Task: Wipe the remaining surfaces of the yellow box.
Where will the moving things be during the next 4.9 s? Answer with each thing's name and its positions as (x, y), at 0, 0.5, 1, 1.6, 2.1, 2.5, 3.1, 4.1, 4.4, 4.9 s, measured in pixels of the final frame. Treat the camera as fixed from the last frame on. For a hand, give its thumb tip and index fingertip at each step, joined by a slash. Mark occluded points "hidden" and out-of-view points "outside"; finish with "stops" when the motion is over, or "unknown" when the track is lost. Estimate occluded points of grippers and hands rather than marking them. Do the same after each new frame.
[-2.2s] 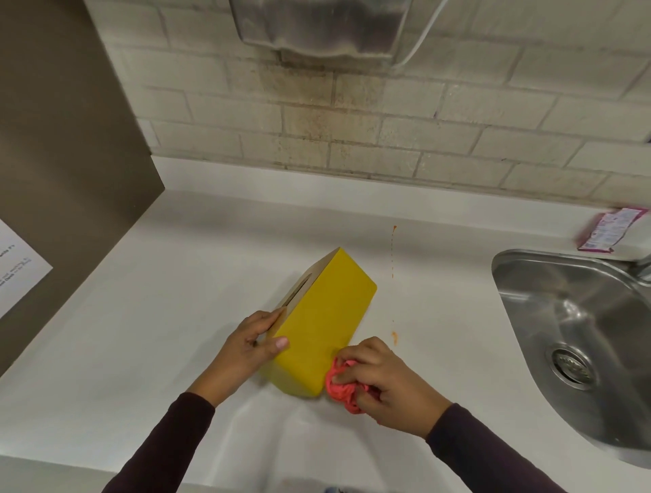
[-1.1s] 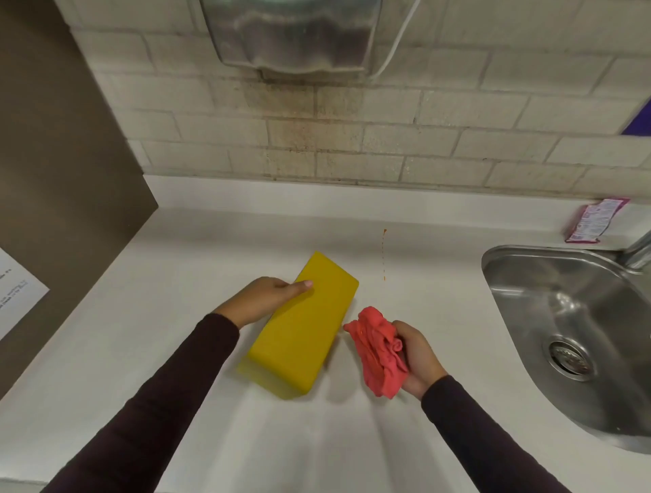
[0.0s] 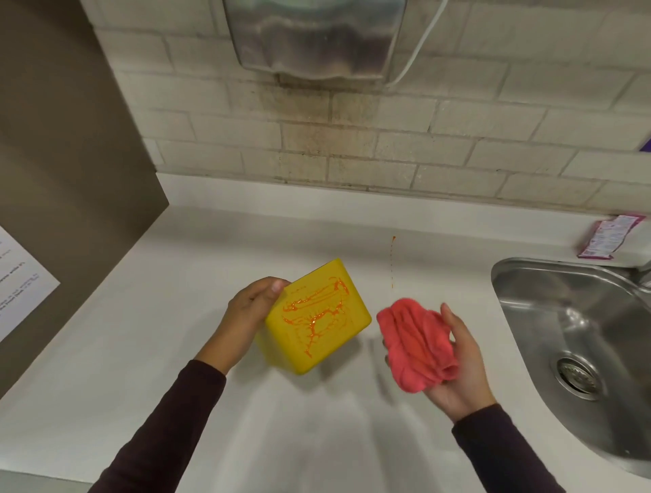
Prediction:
yellow tissue box: (314, 318) (305, 312) (301, 308) (305, 307) (301, 310) (302, 312) (306, 315) (301, 311) stops
pink-red cleaning cloth: (417, 344) (359, 272) (347, 290) (404, 269) (355, 279) (353, 280) (353, 280) (340, 279) (338, 291) (344, 293)
left hand: (281, 280)/(300, 290) (274, 268)/(293, 284) (267, 263)/(292, 278) (268, 265)/(291, 278) (270, 267)/(293, 283) (272, 269)/(292, 285) (279, 274)/(295, 287) stops
right hand: (438, 306)/(395, 307) (366, 241)/(362, 242) (345, 286)/(335, 250) (430, 245)/(403, 233) (374, 266)/(363, 245) (337, 305)/(347, 253) (359, 299)/(360, 257) (346, 292)/(346, 246) (343, 302)/(341, 259) (344, 300)/(344, 260)

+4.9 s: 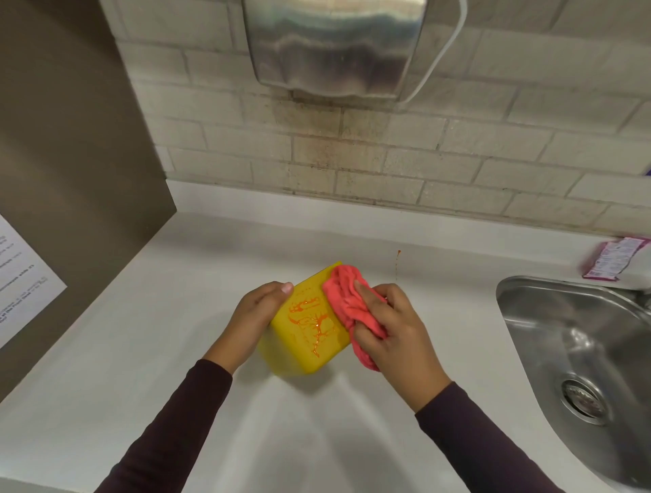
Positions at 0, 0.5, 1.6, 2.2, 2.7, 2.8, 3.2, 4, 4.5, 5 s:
pink-red cleaning cloth: (353, 308) (350, 300) (325, 304) (304, 311) (305, 304) (305, 304) (306, 309) (324, 374) (355, 285) (307, 318)
left hand: (288, 285)/(303, 297) (289, 288)/(302, 301) (288, 276)/(302, 299) (283, 265)/(308, 275) (277, 265)/(303, 270) (281, 266)/(300, 273) (275, 266)/(302, 285) (294, 281)/(299, 304) (291, 279)/(310, 293) (284, 266)/(311, 300)
right hand: (353, 316)/(353, 275) (356, 308)/(350, 268) (328, 311)/(326, 270) (309, 318)/(300, 277) (312, 314)/(295, 274) (312, 317)/(292, 277) (315, 323)/(285, 292) (336, 372)/(307, 378) (368, 293)/(345, 264) (317, 329)/(290, 297)

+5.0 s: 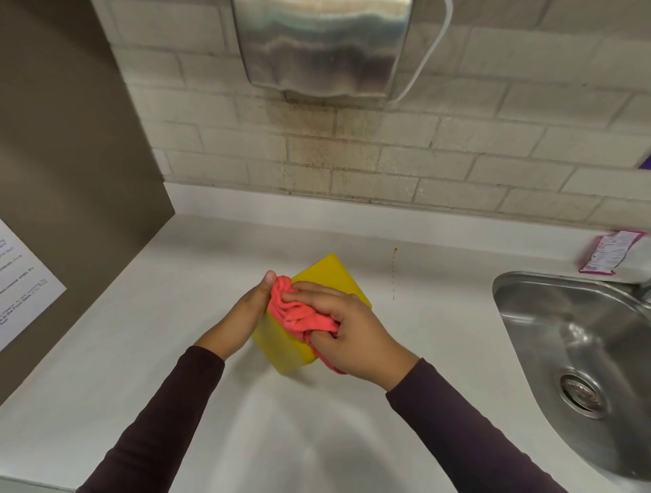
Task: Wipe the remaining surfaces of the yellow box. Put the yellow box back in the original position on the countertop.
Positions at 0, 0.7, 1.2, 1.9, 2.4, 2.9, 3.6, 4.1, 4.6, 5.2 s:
yellow tissue box: (307, 315) (305, 311) (305, 310) (287, 349) (278, 345) (288, 345) (295, 346) stops
pink-red cleaning cloth: (300, 314) (367, 355) (329, 393) (358, 304) (309, 325) (307, 388) (414, 418) (595, 475) outside (573, 460)
left hand: (276, 263)/(304, 297) (278, 276)/(296, 289) (288, 286)/(296, 290) (238, 392)/(260, 360) (258, 379)/(259, 352) (278, 375)/(267, 335) (339, 386)/(316, 334) (468, 405)/(477, 409) (521, 432)/(531, 438) (347, 358)/(356, 353)
right hand: (309, 325)/(283, 293) (385, 353)/(354, 343) (346, 389)/(317, 388) (371, 281)/(362, 277) (328, 319)/(312, 305) (330, 387)/(308, 367) (415, 404)/(414, 385) (560, 455)/(565, 440) (611, 484)/(613, 463) (374, 353)/(359, 328)

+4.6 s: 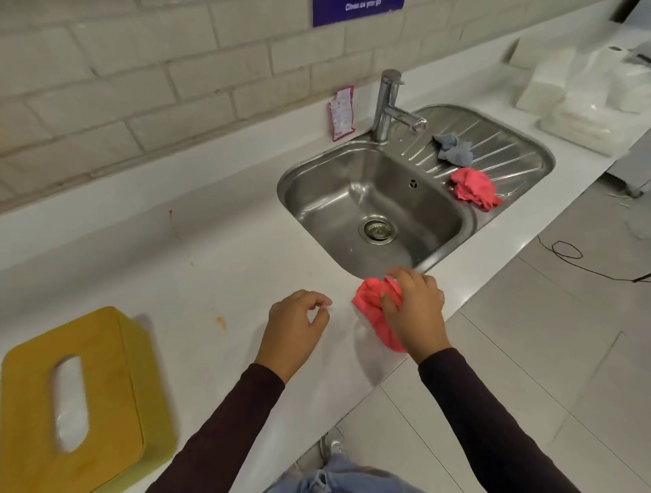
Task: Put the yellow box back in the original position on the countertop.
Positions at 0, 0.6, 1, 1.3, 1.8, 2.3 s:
yellow tissue box: (83, 405) (83, 405) (81, 406) (79, 401) (81, 329) (84, 246)
pink-red cleaning cloth: (379, 310) (305, 335) (305, 335) (305, 335) (305, 335) hidden
left hand: (323, 307)/(332, 305) (120, 388)/(132, 372) (153, 430)/(96, 425) (127, 452)/(76, 429) (12, 407)/(0, 377) (22, 291)/(28, 268)
right hand: (387, 292)/(383, 277) (166, 348)/(131, 338) (134, 346)/(67, 370) (138, 362)/(79, 369) (124, 334)/(93, 321) (133, 242)/(100, 230)

